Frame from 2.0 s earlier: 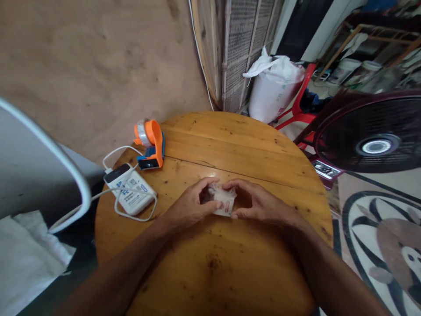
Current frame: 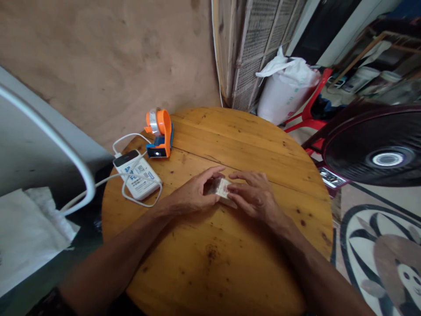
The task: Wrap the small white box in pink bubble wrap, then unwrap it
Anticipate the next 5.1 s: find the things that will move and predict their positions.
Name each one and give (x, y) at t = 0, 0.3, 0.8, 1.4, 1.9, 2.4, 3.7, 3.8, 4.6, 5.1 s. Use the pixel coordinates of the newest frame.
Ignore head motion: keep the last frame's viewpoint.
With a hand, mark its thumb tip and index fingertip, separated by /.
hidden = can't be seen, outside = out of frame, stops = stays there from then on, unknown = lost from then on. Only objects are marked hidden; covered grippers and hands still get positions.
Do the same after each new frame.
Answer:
small white box: (224, 190) (224, 190) (224, 190) (228, 191) (229, 197) (232, 202) (229, 218) (228, 217) (227, 214) (225, 211)
pink bubble wrap sheet: (224, 191) (224, 191) (222, 190) (227, 193) (228, 197) (234, 198) (233, 205) stops
left hand: (220, 198)/(226, 168) (221, 199)/(227, 169) (222, 200)/(228, 170) (227, 199)/(228, 172) (228, 201)/(228, 170) (230, 209)/(236, 171) (230, 190)/(242, 191) (230, 188)/(241, 189) (228, 185)/(237, 192) (227, 185)/(235, 193)
right hand: (231, 193)/(228, 189) (231, 190)/(228, 189) (233, 192)/(229, 194) (237, 187)/(233, 189) (241, 184)/(238, 186) (249, 179)/(244, 183) (256, 165)/(251, 169) (265, 162)/(260, 168) outside outside

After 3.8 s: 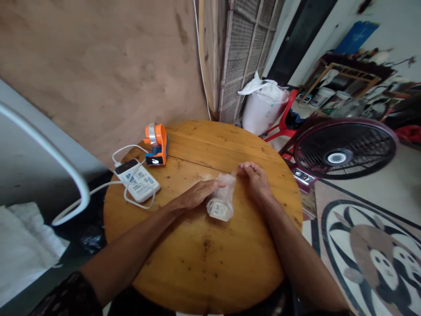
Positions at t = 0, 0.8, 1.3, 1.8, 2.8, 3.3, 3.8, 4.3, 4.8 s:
small white box: (219, 210) (221, 213) (220, 214) (220, 214) (214, 224) (214, 222) (215, 215) (212, 213) (221, 210)
left hand: (219, 183)/(228, 185) (217, 181)/(225, 189) (217, 182)/(224, 190) (217, 184)/(224, 190) (211, 191)/(222, 178) (211, 190)/(222, 173) (207, 179)/(214, 169) (218, 195)/(214, 178) (196, 180)/(200, 165)
right hand: (245, 162)/(243, 168) outside outside outside (225, 194)/(225, 200) (224, 190)/(225, 194) (243, 188)/(246, 195) (241, 190)/(235, 186) (253, 188)/(252, 195)

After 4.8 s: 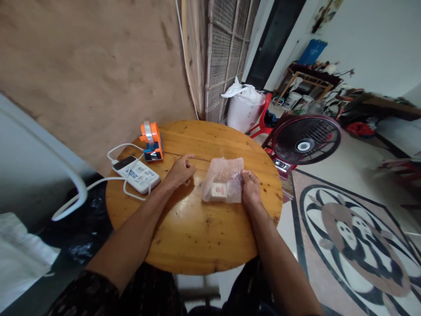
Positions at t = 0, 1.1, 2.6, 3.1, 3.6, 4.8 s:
pink bubble wrap sheet: (224, 179) (217, 174) (215, 180) (214, 181) (207, 182) (211, 185)
left hand: (194, 169)/(195, 157) (195, 165)/(195, 170) (215, 186)/(219, 179) (218, 203)/(222, 167) (221, 202)/(226, 176) (214, 203)/(218, 167)
right hand: (242, 170)/(242, 177) (243, 170)/(244, 177) (243, 168)/(242, 175) (243, 170)/(240, 172) (226, 170)/(219, 169) (221, 195)/(219, 178)

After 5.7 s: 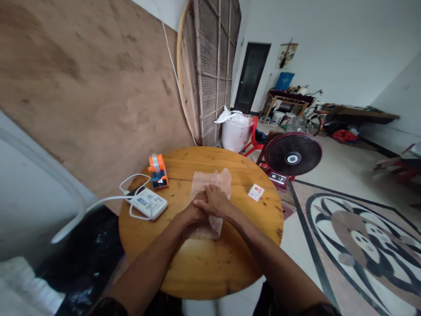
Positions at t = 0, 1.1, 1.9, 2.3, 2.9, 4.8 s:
pink bubble wrap sheet: (210, 202) (218, 197) (218, 200) (214, 197) stops
right hand: (196, 204)/(202, 191) (238, 213)/(229, 196) (233, 207)/(231, 202) (209, 198)/(207, 187) (217, 192)/(217, 182) unknown

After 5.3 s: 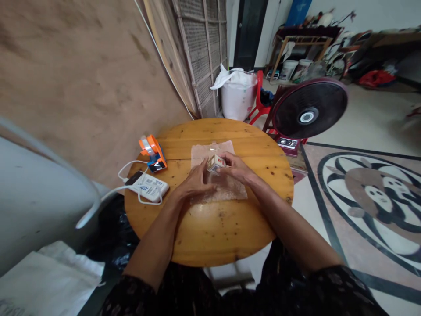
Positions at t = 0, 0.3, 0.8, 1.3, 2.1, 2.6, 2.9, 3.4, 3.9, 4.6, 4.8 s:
pink bubble wrap sheet: (216, 174) (216, 174) (216, 174) (216, 174) (216, 174) (216, 174) (215, 171) (212, 164) (213, 162) (215, 164) (216, 166)
left hand: (212, 186)/(211, 160) (204, 183)/(207, 156) (203, 183)/(210, 158) (202, 183)/(210, 160) (204, 183)/(213, 161) (211, 178)/(217, 163) (209, 179)/(215, 164) (213, 176)/(218, 167) (212, 176)/(213, 164) (210, 177)/(213, 177) (209, 179)/(211, 180)
right hand: (216, 171)/(215, 160) (217, 178)/(213, 164) (218, 179)/(212, 164) (220, 180)/(213, 163) (221, 178)/(214, 163) (226, 175)/(222, 163) (223, 201)/(217, 197) (227, 183)/(222, 185) (224, 169)/(220, 170) (223, 170)/(222, 173) (223, 164)/(223, 171)

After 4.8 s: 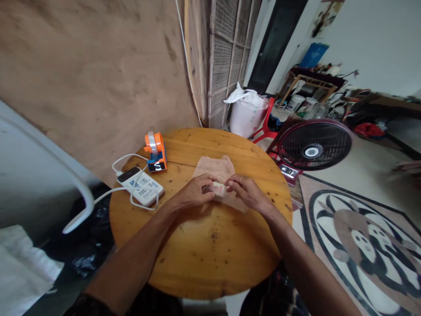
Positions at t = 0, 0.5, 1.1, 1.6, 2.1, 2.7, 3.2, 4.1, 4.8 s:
left hand: (211, 195)/(213, 196) (211, 195)/(214, 196) (213, 191)/(213, 192) (215, 187)/(213, 189) (215, 189)/(212, 190) (214, 189)/(212, 190) (215, 190)/(211, 190) (188, 199)/(178, 191) (200, 189)/(198, 195)
right hand: (230, 182)/(228, 189) (224, 197)/(215, 186) (230, 192)/(224, 180) (226, 188)/(224, 187) (225, 191)/(227, 190) (232, 189)/(230, 186) (222, 198)/(216, 195) (224, 198)/(223, 202) (224, 197)/(222, 201)

